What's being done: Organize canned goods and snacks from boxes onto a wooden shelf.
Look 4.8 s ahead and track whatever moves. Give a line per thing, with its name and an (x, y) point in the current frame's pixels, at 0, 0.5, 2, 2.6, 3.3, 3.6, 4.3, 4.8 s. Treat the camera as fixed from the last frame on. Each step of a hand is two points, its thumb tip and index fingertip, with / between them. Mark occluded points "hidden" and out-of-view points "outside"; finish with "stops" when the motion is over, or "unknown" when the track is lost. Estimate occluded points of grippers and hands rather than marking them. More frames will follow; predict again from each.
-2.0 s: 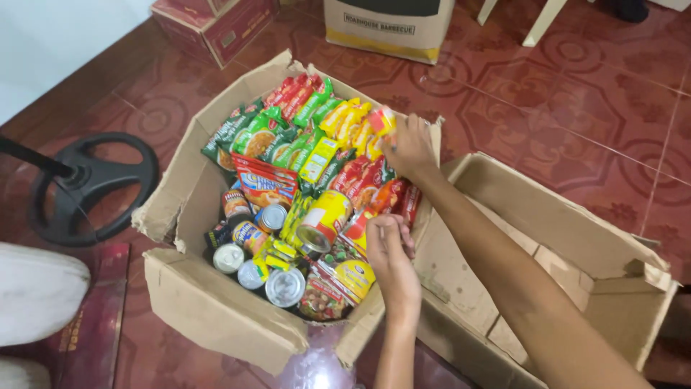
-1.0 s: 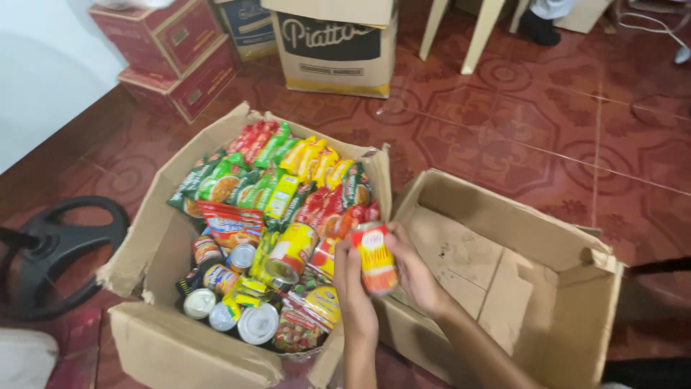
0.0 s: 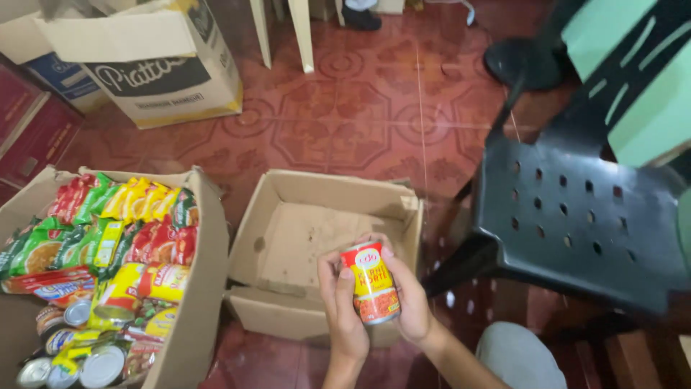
red and yellow CDO Karne Norte can: (370, 282) (476, 232) hidden hidden hidden hidden hidden hidden
left hand: (344, 270)/(352, 256) (454, 215)/(461, 205) unknown
right hand: (389, 252)/(363, 246) (512, 210)/(480, 196) unknown

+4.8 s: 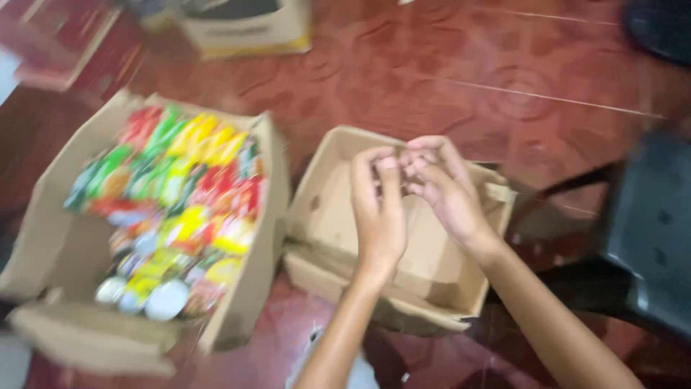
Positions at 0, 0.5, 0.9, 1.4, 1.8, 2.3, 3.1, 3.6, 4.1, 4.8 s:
red and yellow CDO Karne Norte can: hidden (144, 253) (144, 253) (144, 253) (168, 242) (117, 274) (214, 366) outside outside hidden
left hand: (394, 168)/(397, 158) (224, 241)/(247, 227) (217, 290)/(230, 283) (188, 344)/(211, 337) (186, 344)/(209, 338) (199, 317)/(209, 303) (240, 309)/(225, 279) (343, 321)/(342, 271) (524, 362)/(533, 314) unknown
right hand: (421, 168)/(416, 151) (269, 212)/(260, 196) (270, 239)/(273, 198) (213, 228)/(203, 195) (198, 237)/(193, 214) (202, 236)/(205, 223) (273, 253)/(253, 261) (404, 264)/(371, 265) (655, 369)/(597, 340) unknown

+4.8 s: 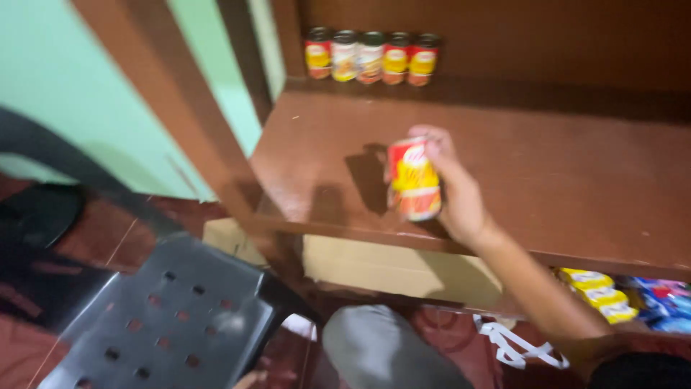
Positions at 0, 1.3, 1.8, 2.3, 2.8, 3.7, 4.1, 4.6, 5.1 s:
red and yellow CDO Karne Norte can: (413, 178) hidden (454, 55) (453, 50) (448, 52) hidden hidden hidden hidden
right hand: (432, 147)/(408, 140) (496, 17)/(492, 11) (483, 32)/(484, 18) (482, 33)/(490, 17) (480, 37)/(489, 18) outside outside outside outside

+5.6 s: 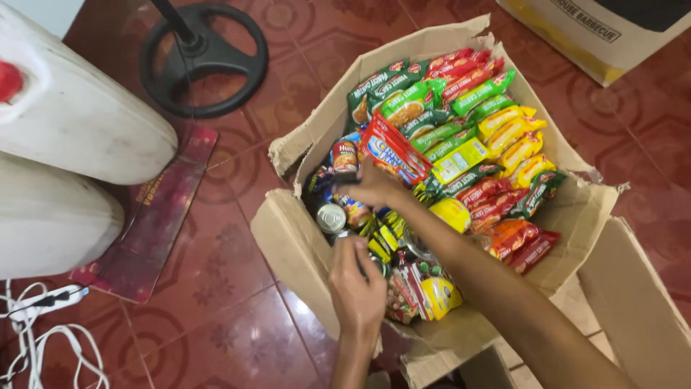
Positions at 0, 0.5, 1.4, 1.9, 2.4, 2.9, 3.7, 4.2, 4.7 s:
yellow and blue Argentina meat loaf can: (354, 207) (358, 197) outside outside hidden hidden hidden hidden hidden
left hand: (360, 248)/(363, 248) (309, 253)/(320, 245) (513, 283)/(532, 272) outside outside unknown
right hand: (340, 191)/(365, 175) (352, 196)/(352, 194) (587, 301)/(534, 273) outside outside unknown

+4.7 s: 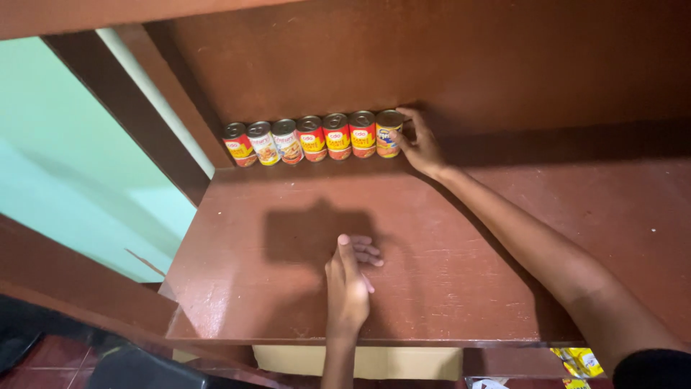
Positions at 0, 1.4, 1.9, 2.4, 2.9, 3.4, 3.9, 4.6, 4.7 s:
left hand: (340, 239)/(372, 244) outside unknown
right hand: (390, 134)/(398, 112) outside unknown

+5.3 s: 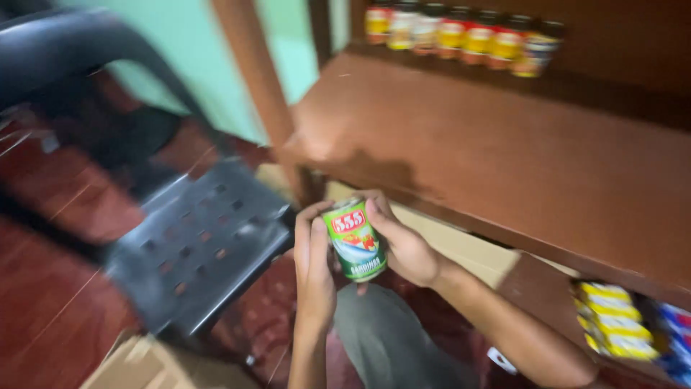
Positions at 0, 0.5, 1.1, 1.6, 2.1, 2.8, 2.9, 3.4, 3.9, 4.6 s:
green 555 sardines can: (355, 240) (628, 130) (657, 108) (630, 75) (603, 38) (593, 40) (594, 41) (594, 39) (594, 39) hidden
left hand: (316, 222)/(334, 207) (595, 105)/(594, 119) (643, 109)/(624, 89) (612, 91)/(610, 67) (607, 81)/(600, 66) (602, 82)/(596, 73) (601, 82)/(595, 74) (554, 74)/(560, 74) (429, 153)/(444, 141) (107, 385)/(101, 371)
right hand: (376, 204)/(346, 204) (668, 110)/(619, 103) outside/(645, 88) (656, 54)/(626, 55) (617, 24)/(608, 18) (605, 28)/(621, 18) (608, 28)/(627, 20) (634, 58)/(585, 62) (531, 105)/(478, 111) (141, 318)/(124, 326)

